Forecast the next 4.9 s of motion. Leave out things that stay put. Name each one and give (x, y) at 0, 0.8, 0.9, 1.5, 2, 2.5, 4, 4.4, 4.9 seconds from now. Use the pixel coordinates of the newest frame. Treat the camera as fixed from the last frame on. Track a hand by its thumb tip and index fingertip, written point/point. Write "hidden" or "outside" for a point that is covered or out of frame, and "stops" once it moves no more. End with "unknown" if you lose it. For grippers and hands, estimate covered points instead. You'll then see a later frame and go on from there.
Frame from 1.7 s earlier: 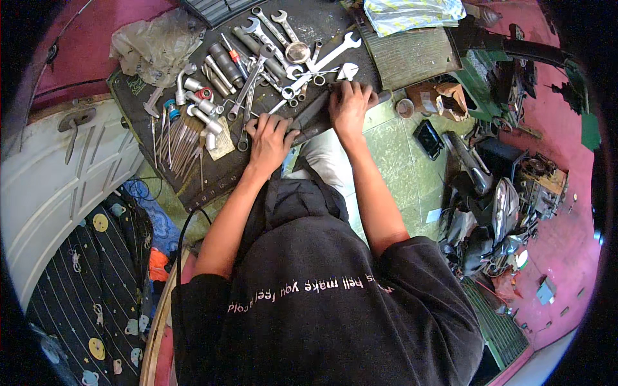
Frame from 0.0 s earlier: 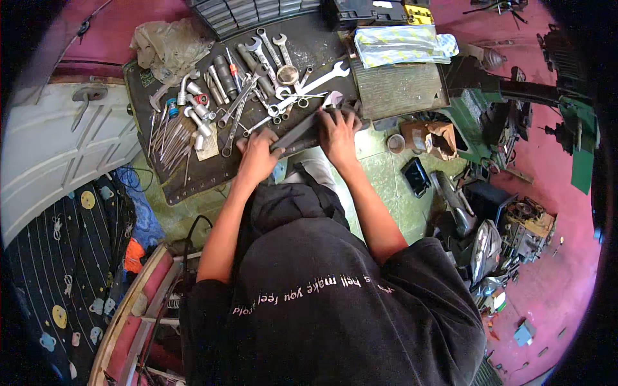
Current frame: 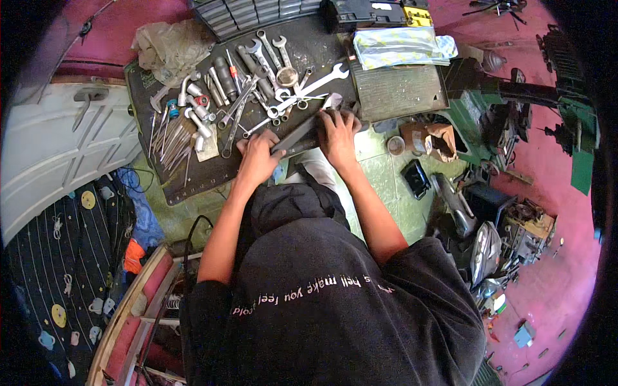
large black-handled adjustable wrench: (301, 130) (344, 90) (350, 81) outside hidden hidden hidden hidden hidden
left hand: (281, 152)/(274, 142) (363, 129)/(350, 107) (364, 114)/(358, 91) outside unknown
right hand: (321, 130)/(319, 110) (352, 89)/(342, 67) (351, 84)/(343, 64) (318, 34)/(318, 13) unknown

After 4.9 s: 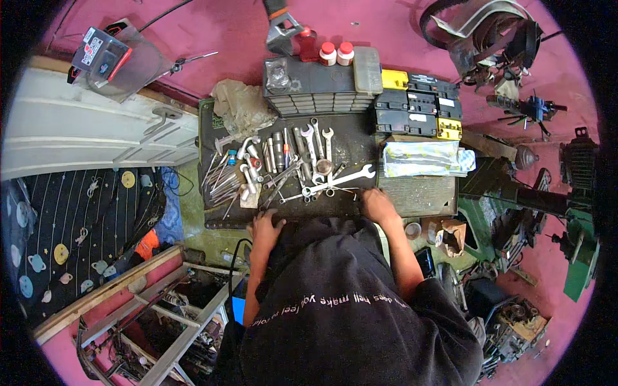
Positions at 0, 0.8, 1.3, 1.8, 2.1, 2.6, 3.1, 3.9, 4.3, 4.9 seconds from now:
metal piston: (323, 166) (324, 170) (322, 154) (302, 89) outside hidden outside outside outside hidden
left hand: (283, 222)/(273, 212) (319, 179)/(312, 169) (316, 162)/(308, 149) (300, 110)/(285, 98) (283, 31)/(260, 13) outside outside (247, 29)/(225, 15) (293, 221)/(284, 212) (302, 213)/(293, 200)
right hand: (362, 202)/(363, 196) (331, 173)/(333, 162) (332, 160)/(334, 143) (324, 108)/(326, 81) (319, 30)/outside outside outside (333, 59)/(333, 38) (373, 219)/(369, 211) (364, 199)/(360, 189)

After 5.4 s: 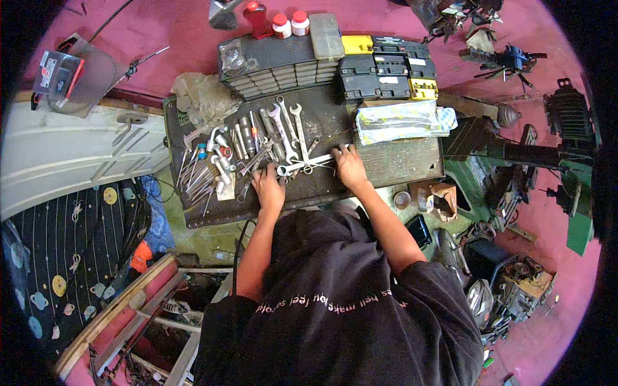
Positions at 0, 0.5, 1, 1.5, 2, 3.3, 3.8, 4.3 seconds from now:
large silver combination wrench: (311, 162) (307, 180) (306, 188) (299, 190) (299, 189) (302, 181) (312, 181) (299, 181)
left hand: (282, 179)/(275, 168) (282, 197)/(278, 188) (267, 200)/(266, 196) (264, 188)/(261, 183) (287, 189)/(287, 181) (271, 184)/(268, 182) (274, 191)/(270, 179) (273, 191)/(271, 178)
right hand: (339, 162)/(335, 150) (341, 169)/(334, 161) (337, 169)/(335, 161) (321, 170)/(321, 160) (317, 172)/(322, 162) (355, 182)/(358, 170) (292, 188)/(282, 179) (333, 184)/(330, 175)

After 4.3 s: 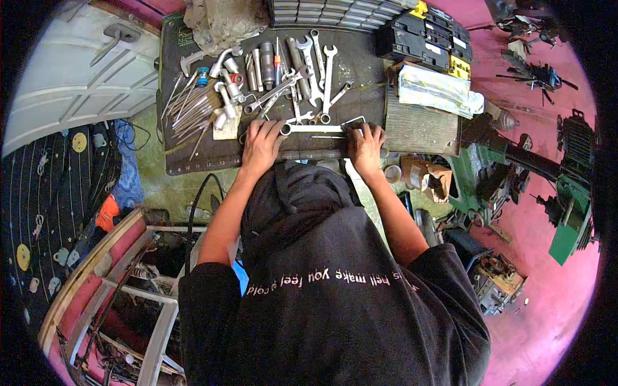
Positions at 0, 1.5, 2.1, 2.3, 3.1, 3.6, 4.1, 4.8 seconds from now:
left hand: (282, 138)/(283, 121) (284, 139)/(285, 123) (285, 138)/(283, 127) (283, 136)/(281, 129) (289, 144)/(285, 134) (288, 145)/(284, 133) (289, 144)/(284, 134) (301, 140)/(300, 129)
right hand: (350, 140)/(349, 130) (333, 138)/(331, 128) (356, 136)/(358, 123) (350, 132)/(353, 123) (347, 134)/(345, 123) (305, 142)/(303, 134) (358, 129)/(359, 119) (338, 135)/(336, 122)

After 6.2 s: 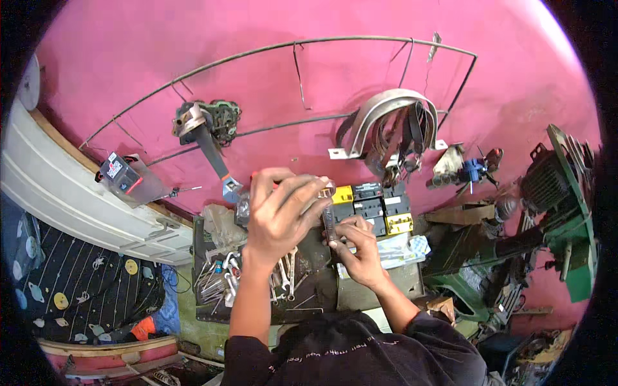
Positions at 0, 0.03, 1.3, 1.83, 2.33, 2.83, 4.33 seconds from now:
large silver combination wrench: (328, 218) (328, 212) (302, 155) (306, 157) (311, 135) (311, 135) hidden
medium silver combination wrench: (293, 272) (293, 272) (293, 272) (293, 272) (293, 272) (293, 272) (308, 281)
left hand: (325, 201)/(323, 183) (324, 193)/(324, 171) (296, 123)/(298, 101) (300, 128)/(294, 108) (290, 263)/(284, 250) (290, 301)/(285, 294) (295, 291)/(291, 292)
right hand: (331, 245)/(331, 231) (332, 241)/(332, 228) (306, 177)/(304, 166) (310, 175)/(312, 159) (355, 263)/(354, 254) (337, 285)/(337, 277) (327, 296)/(330, 291)

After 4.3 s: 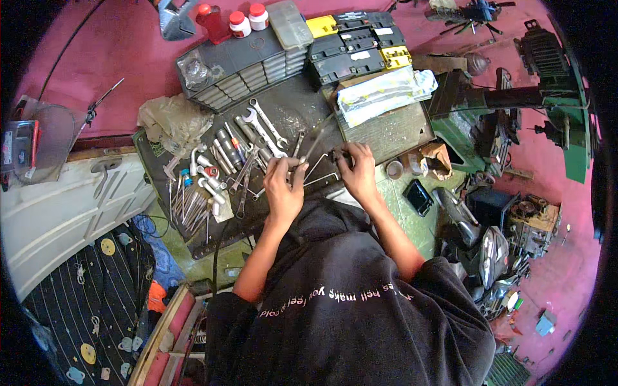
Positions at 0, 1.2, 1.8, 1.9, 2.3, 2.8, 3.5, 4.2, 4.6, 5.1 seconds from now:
medium silver combination wrench: (313, 145) (315, 157) (312, 160) (311, 160) (307, 162) (299, 161) (304, 163) (304, 163) (299, 163) (303, 151)
left hand: (305, 164)/(299, 167) (307, 165)/(301, 166) (299, 171)/(294, 171) (300, 171)/(295, 171) (286, 165)/(293, 156) (284, 167)/(288, 155) (280, 169)/(280, 155) (279, 170)/(278, 157) (287, 172)/(288, 159) (296, 159)/(294, 146)
right hand: (340, 159)/(341, 150) (327, 162)/(328, 156) (331, 164)/(331, 158) (324, 165)/(325, 158) (323, 173)/(323, 164) (317, 178)/(315, 168) (327, 173)/(324, 161) (327, 167)/(325, 159) (313, 163)/(311, 153) (311, 162)/(310, 154)

